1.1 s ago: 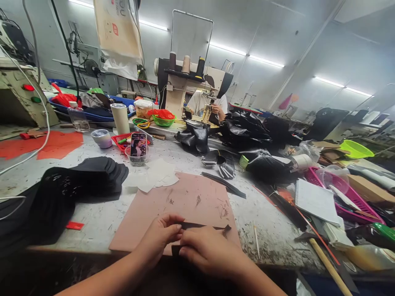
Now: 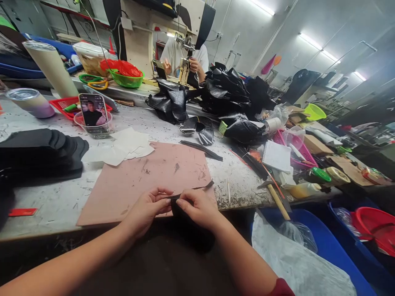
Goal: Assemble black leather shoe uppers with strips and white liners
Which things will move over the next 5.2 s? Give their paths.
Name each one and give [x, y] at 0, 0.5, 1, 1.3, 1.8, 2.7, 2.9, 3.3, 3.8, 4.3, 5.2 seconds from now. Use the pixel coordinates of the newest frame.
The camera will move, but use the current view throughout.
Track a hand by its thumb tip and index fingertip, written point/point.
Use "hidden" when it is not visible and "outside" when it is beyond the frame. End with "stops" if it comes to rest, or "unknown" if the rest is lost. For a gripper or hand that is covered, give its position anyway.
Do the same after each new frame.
black leather strip: [176, 197] [177, 198] [178, 198] [180, 198] [180, 200] [179, 204] [178, 206] [183, 203] [184, 204] [187, 202] [193, 198]
left hand: [175, 200]/[171, 194] [177, 202]/[174, 196] [177, 202]/[171, 197] [180, 204]/[176, 198] [179, 206]/[175, 202] [172, 212]/[177, 213] [173, 213]/[177, 214] [179, 212]/[175, 212] [185, 210]/[180, 210] [185, 210]/[184, 211] [191, 206]/[185, 206]
right hand: [177, 202]/[181, 208] [179, 201]/[183, 208] [180, 202]/[185, 208] [183, 204]/[186, 208] [183, 203]/[186, 207] [184, 205]/[188, 208] [183, 206]/[187, 211] [190, 204]/[192, 207] [190, 203]/[190, 207] [191, 204]/[191, 207] [194, 202]/[199, 203]

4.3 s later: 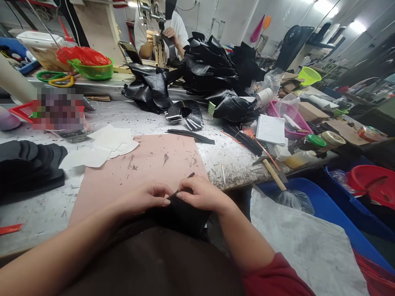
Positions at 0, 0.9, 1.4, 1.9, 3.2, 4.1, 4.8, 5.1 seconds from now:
black leather shoe upper: [183, 215] [183, 215] [182, 213] [183, 211] [178, 212] [173, 130] hidden hidden
black leather strip: [174, 194] [179, 189] [180, 188] [183, 187] [180, 184] hidden hidden hidden
left hand: [171, 203]/[172, 203] [178, 198]/[173, 198] [180, 196]/[176, 195] [181, 193]/[176, 195] [176, 193]/[173, 197] [90, 188]/[104, 180] outside outside
right hand: [179, 195]/[180, 198] [181, 193]/[186, 193] [184, 192]/[188, 193] [186, 192]/[191, 192] [179, 190]/[183, 193] [160, 86]/[161, 82] [94, 187]/[78, 181] [117, 177]/[118, 174]

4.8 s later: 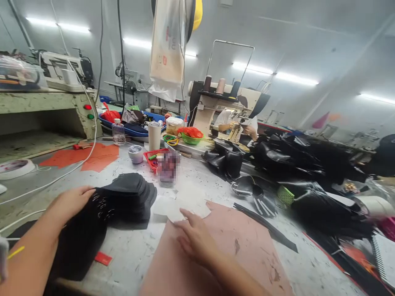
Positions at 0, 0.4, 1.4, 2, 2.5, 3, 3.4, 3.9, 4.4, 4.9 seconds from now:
black leather shoe upper: [96, 210] [131, 178] [195, 264] stops
white liner piece: hidden hidden [177, 192] [170, 192] [169, 191] [153, 183] [163, 196] [269, 265] [256, 268] [252, 266]
stack of white liners: [184, 203] [184, 203] [190, 200] [175, 196] [172, 206] [188, 197] [191, 195] stops
left hand: [95, 189]/[94, 191] [123, 186]/[125, 177] [162, 184]/[164, 186] [154, 185]/[156, 186] [170, 170]/[170, 169] [144, 179]/[145, 178] [157, 195]/[150, 191] outside/[259, 283] [241, 252]/[241, 248] [238, 249]/[237, 246]
right hand: [183, 238]/[174, 225] [224, 254]/[212, 241] [194, 223]/[190, 223] [185, 218]/[179, 211] [184, 205]/[186, 196] [201, 194]/[200, 187] [189, 200]/[188, 200] [291, 284]/[290, 288] [272, 286]/[266, 277] [271, 283]/[260, 271]

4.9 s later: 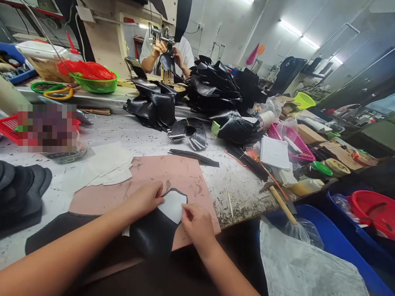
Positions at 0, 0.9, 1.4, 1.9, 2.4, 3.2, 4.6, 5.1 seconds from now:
white liner piece: [173, 206] [161, 205] [157, 210] stops
left hand: [161, 199]/[158, 198] [111, 255]/[128, 240] [42, 204]/[52, 208] outside/[11, 214] [51, 272]/[48, 279] [66, 259]/[75, 257] [90, 289]/[98, 240] outside/[76, 286]
right hand: [186, 210]/[179, 206] [171, 193]/[169, 187] [102, 189]/[100, 189] [60, 193]/[73, 197] [92, 258]/[93, 259] [101, 248]/[107, 251] [108, 248]/[103, 246] [102, 283]/[90, 268]

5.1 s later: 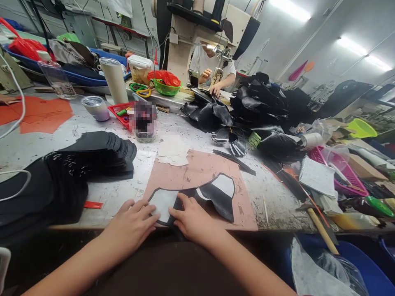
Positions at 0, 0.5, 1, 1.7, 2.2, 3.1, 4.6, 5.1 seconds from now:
white liner piece: [162, 203] [151, 181] stops
black leather strips: hidden hidden hidden [232, 155] [240, 177] [239, 186] [230, 173] [203, 171]
black leather strips: hidden hidden hidden hidden hidden hidden [278, 158] [275, 150]
left hand: [152, 221]/[159, 219] [164, 218]/[165, 207] [153, 171]/[155, 171] [232, 164]/[227, 164] [259, 176]/[238, 180] [251, 184]/[237, 184] [228, 173]/[223, 184] [208, 177]/[205, 179]
right hand: [176, 223]/[167, 212] [172, 249]/[169, 239] [238, 163]/[233, 161] [244, 156]/[239, 156] [249, 179]/[243, 180] [246, 184]/[241, 186] [289, 149]/[295, 147] [288, 147]/[295, 146]

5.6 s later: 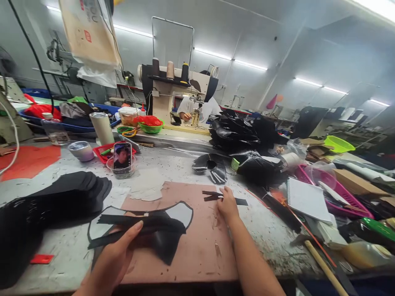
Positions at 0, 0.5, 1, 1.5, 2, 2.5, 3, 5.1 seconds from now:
black leather shoe upper: [147, 229] [147, 229] [144, 230] [153, 178] [176, 206] [177, 195] [203, 191] [177, 218]
black leather strips: [153, 225] [146, 242] [144, 277] [169, 254] [202, 253] [171, 266] [177, 255] [173, 261]
right hand: [222, 199]/[217, 189] [162, 249]/[156, 229] [155, 281]/[147, 280] [164, 266]/[165, 261] [167, 250]/[168, 235] [177, 258]/[176, 256] [180, 250]/[181, 251] [163, 243]/[164, 247]

